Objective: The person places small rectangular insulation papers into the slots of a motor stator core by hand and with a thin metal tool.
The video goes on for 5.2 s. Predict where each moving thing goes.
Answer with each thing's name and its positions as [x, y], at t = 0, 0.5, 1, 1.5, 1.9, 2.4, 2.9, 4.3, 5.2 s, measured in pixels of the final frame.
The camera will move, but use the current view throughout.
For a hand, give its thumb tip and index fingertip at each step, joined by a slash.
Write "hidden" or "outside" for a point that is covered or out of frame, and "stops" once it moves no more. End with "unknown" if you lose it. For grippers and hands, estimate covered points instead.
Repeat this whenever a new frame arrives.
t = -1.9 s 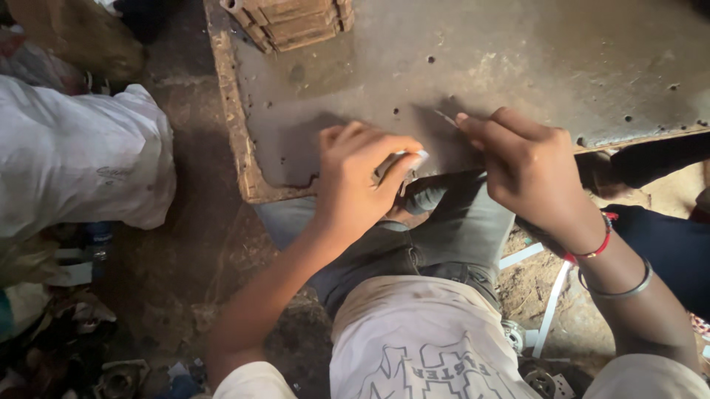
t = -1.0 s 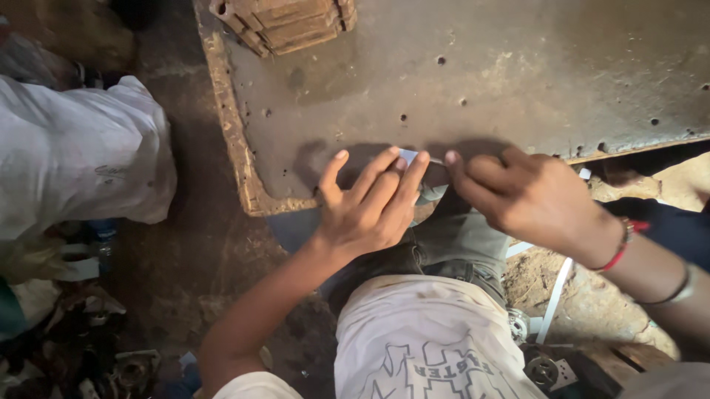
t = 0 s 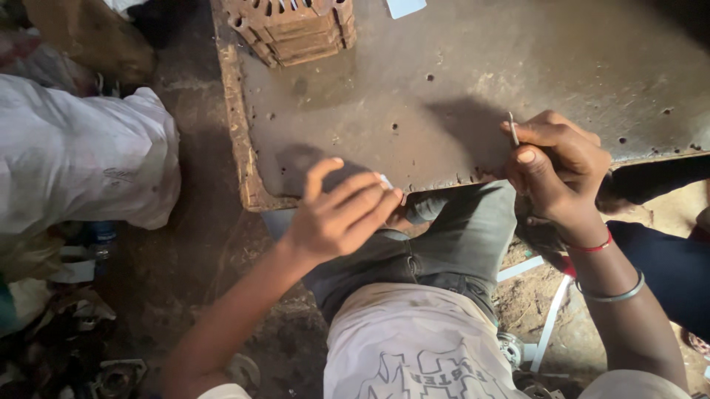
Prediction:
thin metal tool: [513, 127] [534, 117] [518, 127] [431, 161] [428, 164] [422, 185] [562, 83] [428, 170] [528, 140]
small white insulation paper: [406, 6] [406, 6] [405, 141] [411, 150] [399, 146] [400, 156] [408, 155] [409, 160] hidden
right hand: [520, 149]/[510, 132] [537, 146]/[522, 135] [523, 150]/[513, 137] [489, 196]/[442, 156] [483, 190]/[442, 156] [480, 200]/[441, 173] [565, 108]/[556, 93] [490, 203]/[440, 163] [535, 168]/[534, 134]

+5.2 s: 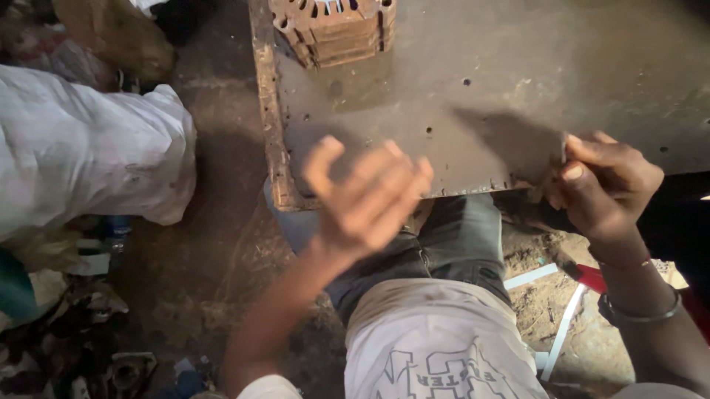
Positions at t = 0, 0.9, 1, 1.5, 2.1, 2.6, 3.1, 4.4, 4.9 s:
thin metal tool: [564, 149] [560, 163] [564, 166] [509, 157] [474, 167] [466, 200] [484, 184] [572, 133] [575, 133]
small white insulation paper: hidden [460, 33] [460, 92] [446, 164] [454, 165] [446, 175] [450, 179] hidden hidden
left hand: [423, 167]/[431, 168] [489, 100]/[462, 46] [478, 155]/[457, 109] [454, 190]/[457, 171] [446, 203]/[456, 180] [450, 199]/[459, 169] [434, 203]/[453, 181] [429, 171]/[445, 164] [433, 9]/outside
right hand: [570, 176]/[571, 142] [563, 177]/[550, 159] [564, 177]/[552, 159] [539, 187]/[519, 160] [527, 207]/[488, 164] [519, 230]/[478, 204] [522, 218]/[502, 186] [569, 164]/[558, 145] [582, 158]/[573, 140]

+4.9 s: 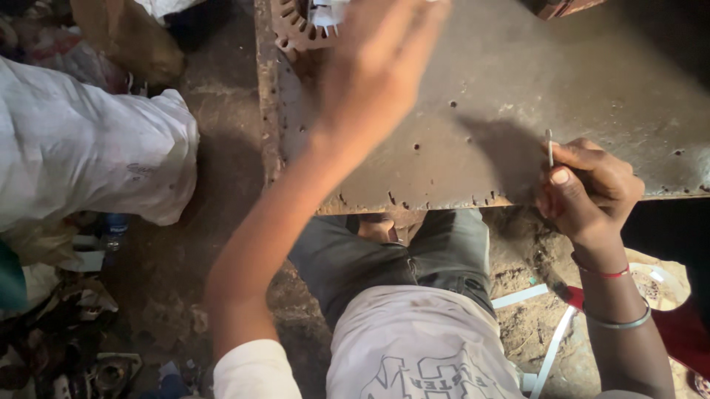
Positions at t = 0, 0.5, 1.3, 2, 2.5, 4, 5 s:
thin metal tool: [550, 149] [548, 156] [552, 152] [556, 159] [500, 184] [466, 196] [438, 211]
small white insulation paper: hidden hidden hidden [410, 130] [435, 181] [422, 180] [426, 170]
small stack of white insulation papers: hidden [453, 10] [456, 48] [456, 37] stops
left hand: [421, 29]/[434, 9] [443, 26]/[445, 7] [429, 82]/[450, 37] [414, 149]/[418, 110] [429, 206]/[433, 181] [423, 209]/[431, 186] [429, 214]/[435, 179]
right hand: [556, 171]/[548, 155] [553, 173]/[541, 159] [556, 172]/[545, 163] [559, 178]/[548, 166] [527, 210]/[513, 180] [509, 227]/[481, 200] [502, 241]/[462, 199]

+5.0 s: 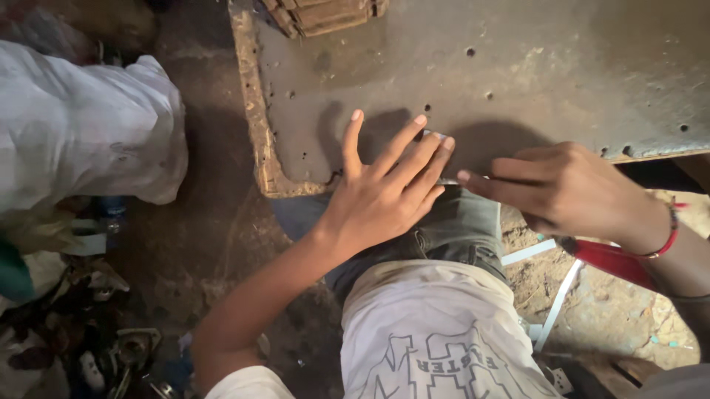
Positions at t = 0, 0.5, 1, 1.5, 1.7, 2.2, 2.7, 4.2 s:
thin metal tool: [448, 181] [553, 107] [569, 104] [562, 111] [553, 116] [459, 148] [459, 148] [453, 156]
small white insulation paper: hidden hidden hidden [438, 116] [435, 116] [436, 133] [431, 128] [433, 142]
right hand: [519, 210]/[476, 166] [561, 136]/[555, 116] [572, 132]/[560, 117] [568, 131]/[553, 125] [557, 135]/[546, 127] [516, 183]/[475, 143] [512, 179]/[472, 141] [514, 189]/[468, 152]

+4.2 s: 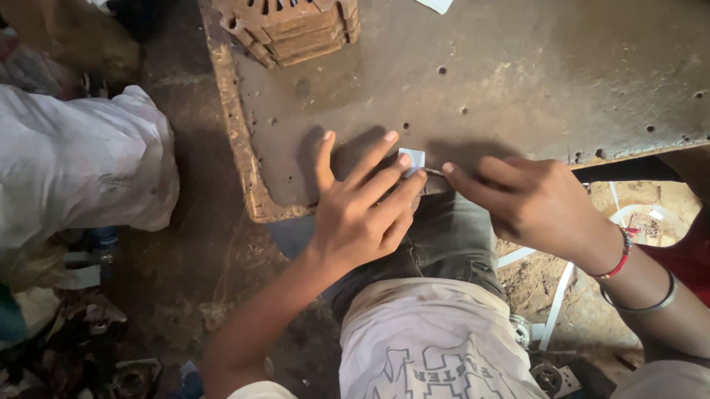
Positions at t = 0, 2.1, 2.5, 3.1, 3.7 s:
thin metal tool: [434, 172] [536, 135] [544, 137] [473, 143] [442, 153]
right hand: [496, 200]/[448, 167] [541, 150]/[535, 132] [547, 156]/[534, 133] [512, 174]/[492, 145] [499, 188]/[455, 151]

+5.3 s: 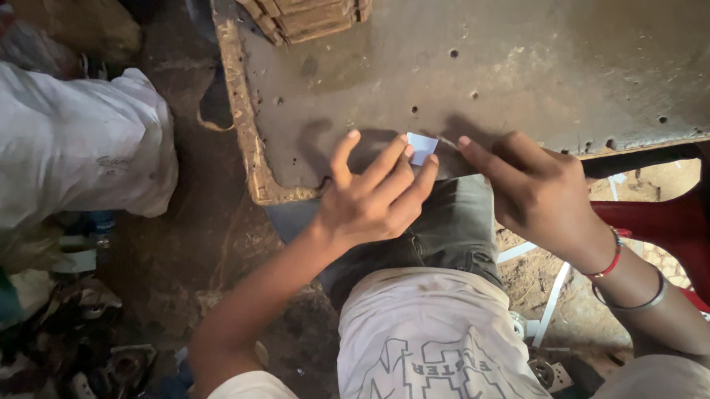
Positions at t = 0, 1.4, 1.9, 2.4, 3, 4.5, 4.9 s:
thin metal tool: [448, 142] [521, 102] [535, 98] [536, 100] [536, 103] [449, 206] [466, 167]
small white insulation paper: hidden hidden hidden hidden [463, 50] [422, 145] [420, 136]
right hand: [502, 179]/[462, 143] [533, 122]/[522, 100] [544, 120]/[533, 99] [545, 121]/[533, 101] [545, 121]/[535, 102] [488, 225]/[446, 202] [510, 191]/[481, 168]

